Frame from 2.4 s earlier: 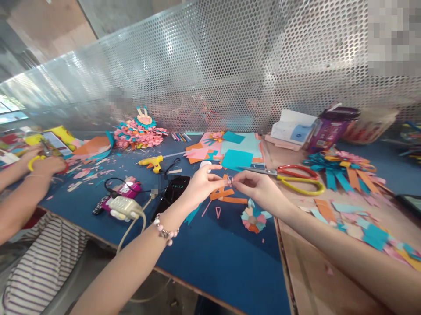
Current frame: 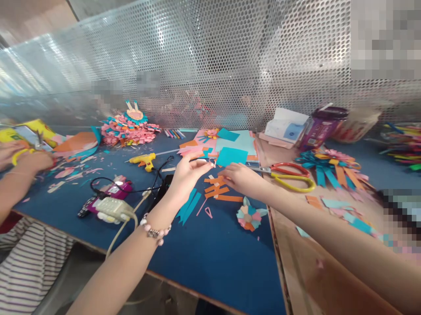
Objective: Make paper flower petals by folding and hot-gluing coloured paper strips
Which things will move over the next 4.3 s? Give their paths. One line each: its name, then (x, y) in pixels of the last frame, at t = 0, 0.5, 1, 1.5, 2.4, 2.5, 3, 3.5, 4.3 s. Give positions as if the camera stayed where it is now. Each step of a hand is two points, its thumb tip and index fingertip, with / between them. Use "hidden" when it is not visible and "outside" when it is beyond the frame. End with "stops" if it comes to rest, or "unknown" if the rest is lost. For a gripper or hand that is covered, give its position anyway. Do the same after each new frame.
folded pink paper strip petal: (214, 164) (214, 164) (212, 162) (212, 162) (215, 165) (218, 168) (231, 182) stops
left hand: (212, 165)/(204, 153) (212, 165)/(204, 153) (211, 163)/(204, 153) (210, 162)/(202, 151) (214, 165)/(207, 156) (218, 169)/(212, 159) (230, 181)/(224, 168) stops
right hand: (224, 180)/(219, 177) (218, 183)/(216, 187) (238, 173)/(233, 170) (217, 195)/(221, 198) (239, 173)/(241, 179) (244, 174)/(247, 182) (235, 181)/(231, 184) (233, 183)/(232, 187) (233, 186)/(230, 188)

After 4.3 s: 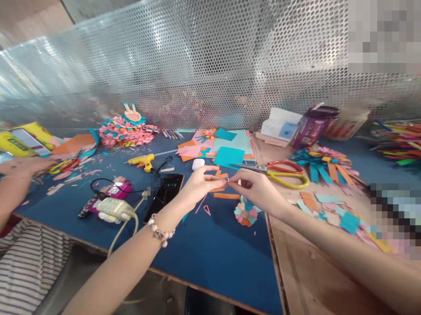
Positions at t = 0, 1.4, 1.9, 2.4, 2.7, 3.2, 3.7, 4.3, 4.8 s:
left hand: (226, 181)/(220, 168) (224, 180)/(219, 167) (224, 179)/(219, 167) (224, 177)/(220, 165) (225, 179)/(220, 166) (227, 178)/(222, 167) (224, 176)/(220, 165) (224, 176)/(221, 166) (228, 179)/(228, 178)
right hand: (230, 183)/(227, 185) (234, 178)/(229, 172) (236, 175)/(231, 180) (229, 181)/(229, 187) (228, 182)/(229, 187) (229, 183)/(229, 188) (228, 183)/(226, 187) (227, 186)/(228, 187) (227, 184)/(228, 190)

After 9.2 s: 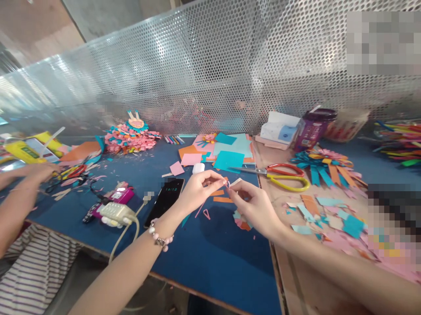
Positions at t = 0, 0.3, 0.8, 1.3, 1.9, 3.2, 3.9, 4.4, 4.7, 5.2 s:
folded pink paper strip petal: (228, 183) (227, 183) (226, 180) (224, 181) (214, 170) (211, 170) (208, 167) (210, 171) (210, 172) (216, 216)
thin straight pink paper strip: (199, 212) (199, 212) (199, 212) (199, 212) (199, 212) hidden (194, 208) (193, 208) (205, 211) (226, 192)
left hand: (225, 181)/(226, 184) (225, 181)/(225, 183) (224, 178)/(228, 180) (223, 179)/(225, 182) (211, 168)/(216, 170) (208, 172)/(212, 173) (207, 167)/(209, 170) (209, 169)/(211, 171) (210, 170)/(212, 173) (218, 200)/(220, 202)
right hand: (229, 189)/(230, 198) (228, 187)/(229, 196) (229, 185)/(230, 194) (226, 190)/(224, 194) (228, 206)/(231, 211) (198, 209)/(201, 210) (202, 213)/(202, 211) (203, 213)/(204, 217) (208, 205)/(209, 207) (229, 187)/(224, 190)

